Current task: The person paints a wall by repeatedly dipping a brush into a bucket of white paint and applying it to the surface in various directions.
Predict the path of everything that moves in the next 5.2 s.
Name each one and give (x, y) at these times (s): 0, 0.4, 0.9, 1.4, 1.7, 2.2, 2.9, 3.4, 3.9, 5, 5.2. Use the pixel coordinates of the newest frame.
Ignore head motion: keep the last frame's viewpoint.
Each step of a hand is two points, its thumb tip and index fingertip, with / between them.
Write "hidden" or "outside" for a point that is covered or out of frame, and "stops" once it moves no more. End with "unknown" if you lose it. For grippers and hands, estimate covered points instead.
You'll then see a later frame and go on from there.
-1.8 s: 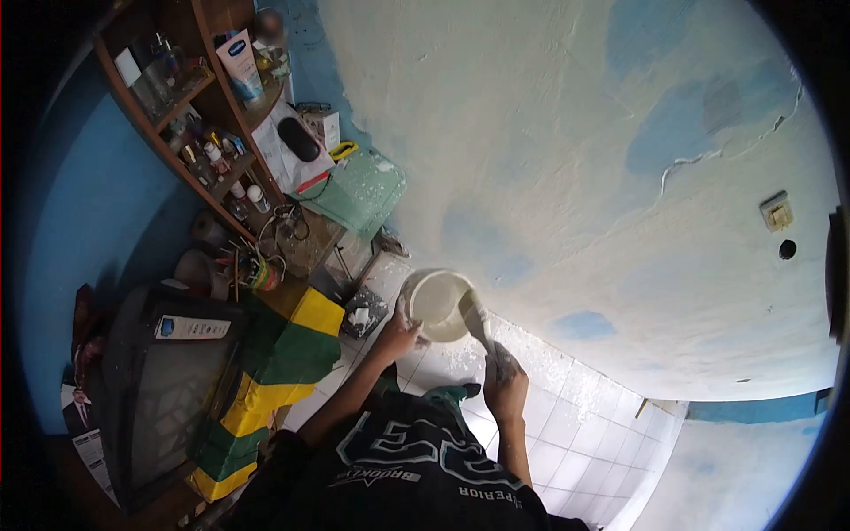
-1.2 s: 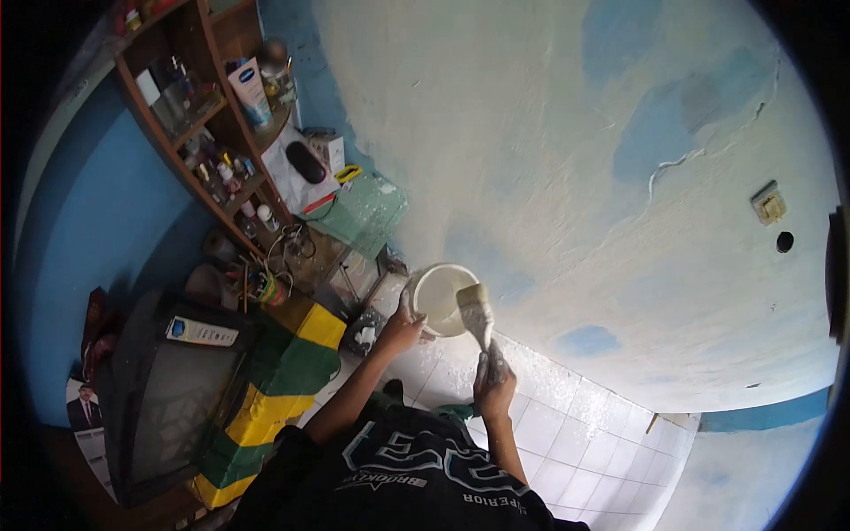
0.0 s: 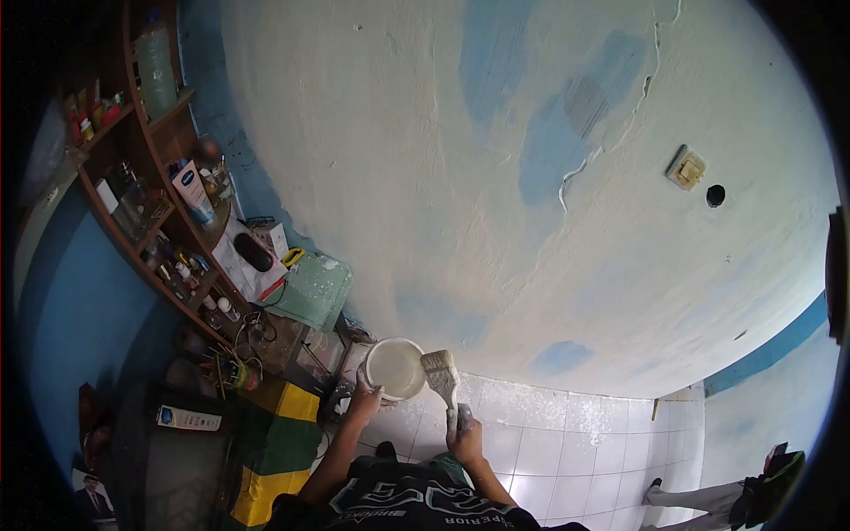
small white paint bucket: (394, 369) (394, 372) (387, 370) (394, 365) (385, 364) (390, 375) (381, 375) (375, 383) (369, 388) (392, 395) (395, 395)
wide white paintbrush: (445, 384) (439, 389) (434, 390) (436, 377) (450, 326) (435, 349) (429, 328) (422, 310) (415, 343) (442, 330) (443, 314)
left hand: (383, 388)/(363, 367) (382, 393)/(368, 373) (377, 389)/(358, 369) (382, 385)/(366, 367) (380, 381)/(364, 366) (383, 388)/(368, 376) (374, 386)/(360, 374) (366, 395)/(354, 383) (359, 399)/(346, 386) (382, 406)/(372, 397) (386, 405)/(376, 398)
right hand: (452, 413)/(454, 414) (448, 415)/(449, 414) (444, 414)/(447, 420) (442, 399)/(435, 404) (449, 344)/(443, 349) (432, 356)/(427, 361) (423, 342)/(419, 347) (421, 323)/(413, 329) (413, 355)/(410, 358) (441, 338)/(435, 342) (441, 326)/(435, 332)

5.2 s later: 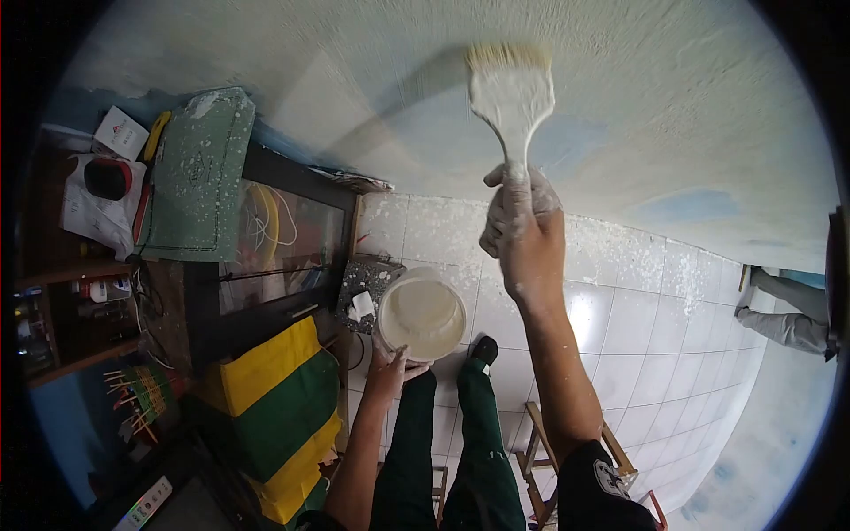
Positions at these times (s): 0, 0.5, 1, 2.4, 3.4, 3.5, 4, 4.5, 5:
small white paint bucket: (422, 317) (432, 303) (448, 297) (446, 308) (436, 319) (434, 318) (411, 314) (407, 315) (389, 318)
wide white paintbrush: (513, 122) (490, 195) (548, 150) (571, 193) (580, 170) (596, 149) (513, 193) (483, 142) (461, 125)
left hand: (407, 350)/(387, 328) (420, 334)/(396, 313) (434, 328)/(410, 310) (434, 336)/(410, 312) (420, 348)/(398, 323) (416, 346)/(396, 322) (396, 342)/(372, 316) (392, 342)/(374, 319) (376, 346)/(356, 322)
right hand: (511, 166)/(492, 185) (489, 205)/(481, 219) (545, 186)/(531, 196) (574, 204)/(562, 216) (588, 195)/(571, 215) (599, 186)/(577, 207) (510, 212)/(502, 222) (474, 176)/(464, 195) (476, 163)/(452, 196)

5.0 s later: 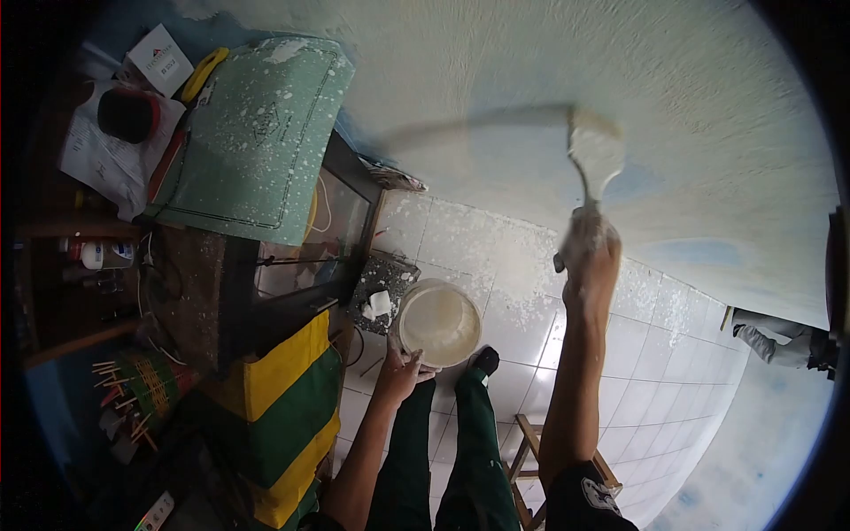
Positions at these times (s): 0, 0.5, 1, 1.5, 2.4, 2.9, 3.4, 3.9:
small white paint bucket: (438, 325) (427, 326) (415, 324) (410, 316) (440, 370) (469, 472) (533, 518) (526, 530)
wide white paintbrush: (595, 165) (503, 188) (500, 91) (469, 169) (554, 192) (650, 385) (757, 440) hidden
left hand: (424, 353)/(400, 326) (409, 354)/(388, 326) (399, 353)/(378, 327) (397, 342)/(372, 317) (423, 407)/(392, 374) (438, 511)/(388, 471) outside/(409, 527) outside
right hand: (602, 202)/(571, 225) (498, 216)/(497, 222) (489, 149)/(464, 170) (463, 198)/(459, 205) (552, 239)/(540, 262) (635, 424)/(629, 427) (724, 490)/(711, 480) unknown

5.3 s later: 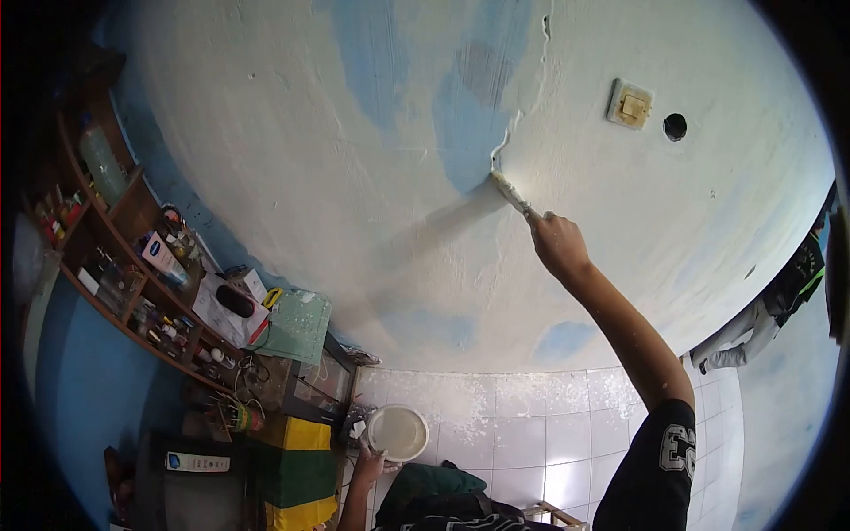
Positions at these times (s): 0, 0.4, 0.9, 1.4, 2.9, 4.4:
small white paint bucket: (397, 434) (383, 445) (387, 445) (396, 443) (391, 442) hidden
wide white paintbrush: (515, 198) (526, 182) (524, 211) (519, 207) (593, 212) (580, 210)
left hand: (385, 453)/(366, 434) (377, 467)/(361, 452) (378, 467)/(356, 450) (385, 462)/(365, 444) (383, 462)/(365, 443) unknown
right hand: (539, 226)/(534, 216) (550, 205)/(549, 201) (549, 224)/(545, 215) (541, 227)/(535, 213) (601, 232)/(594, 240) (580, 241)/(574, 248)

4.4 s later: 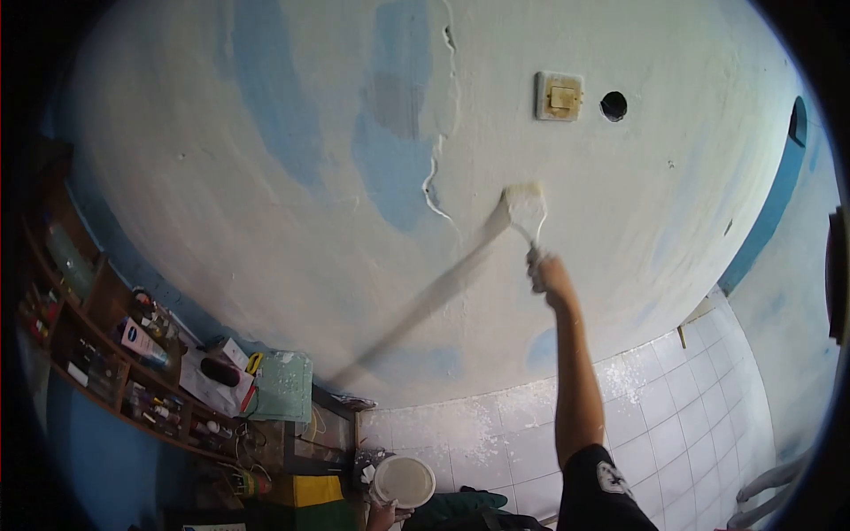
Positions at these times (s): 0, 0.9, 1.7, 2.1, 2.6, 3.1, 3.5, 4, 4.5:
small white paint bucket: hidden (402, 473) (400, 482) (399, 485) (392, 491) (392, 491) (386, 499) (389, 477) (411, 416)
wide white paintbrush: (529, 222) (548, 231) (441, 201) (462, 241) (440, 205) (496, 284) (537, 386) (569, 249) (552, 315)
right hand: (535, 253)/(530, 263) (552, 257)/(548, 270) (468, 229)/(464, 210) (493, 258)/(486, 249) (469, 223)/(465, 215) (510, 289)/(515, 292) (544, 399)/(540, 406) (579, 270)/(570, 270) (554, 331)/(549, 339)

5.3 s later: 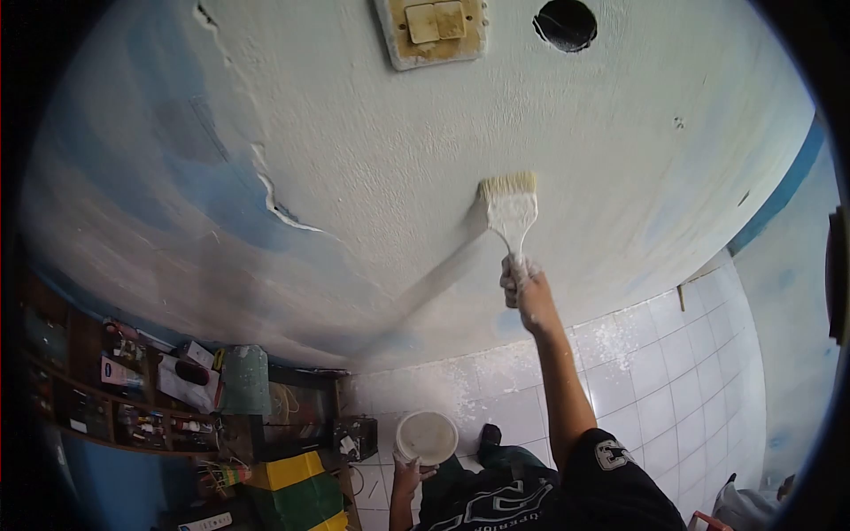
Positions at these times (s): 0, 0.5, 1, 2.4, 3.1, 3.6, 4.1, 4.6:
small white paint bucket: (426, 438) (428, 461) (436, 448) (431, 459) (378, 465) (339, 466) (358, 471) (359, 471)
wide white paintbrush: (513, 226) (500, 326) (587, 234) (559, 348) (373, 310) (278, 255) (224, 284) (329, 289)
left hand: (419, 459)/(400, 445) (423, 483)/(401, 467) (429, 473)/(406, 458) (425, 483)/(403, 467) (378, 488)/(355, 477) (340, 486)/(321, 474) (352, 492)/(333, 475) (354, 491)/(334, 474)
right hand: (516, 257)/(508, 275) (502, 345)/(498, 352) (606, 265)/(593, 289) (558, 377)/(570, 370) (408, 352)/(407, 332) (327, 295)/(319, 267) (259, 314)/(264, 298) (365, 310)/(372, 304)

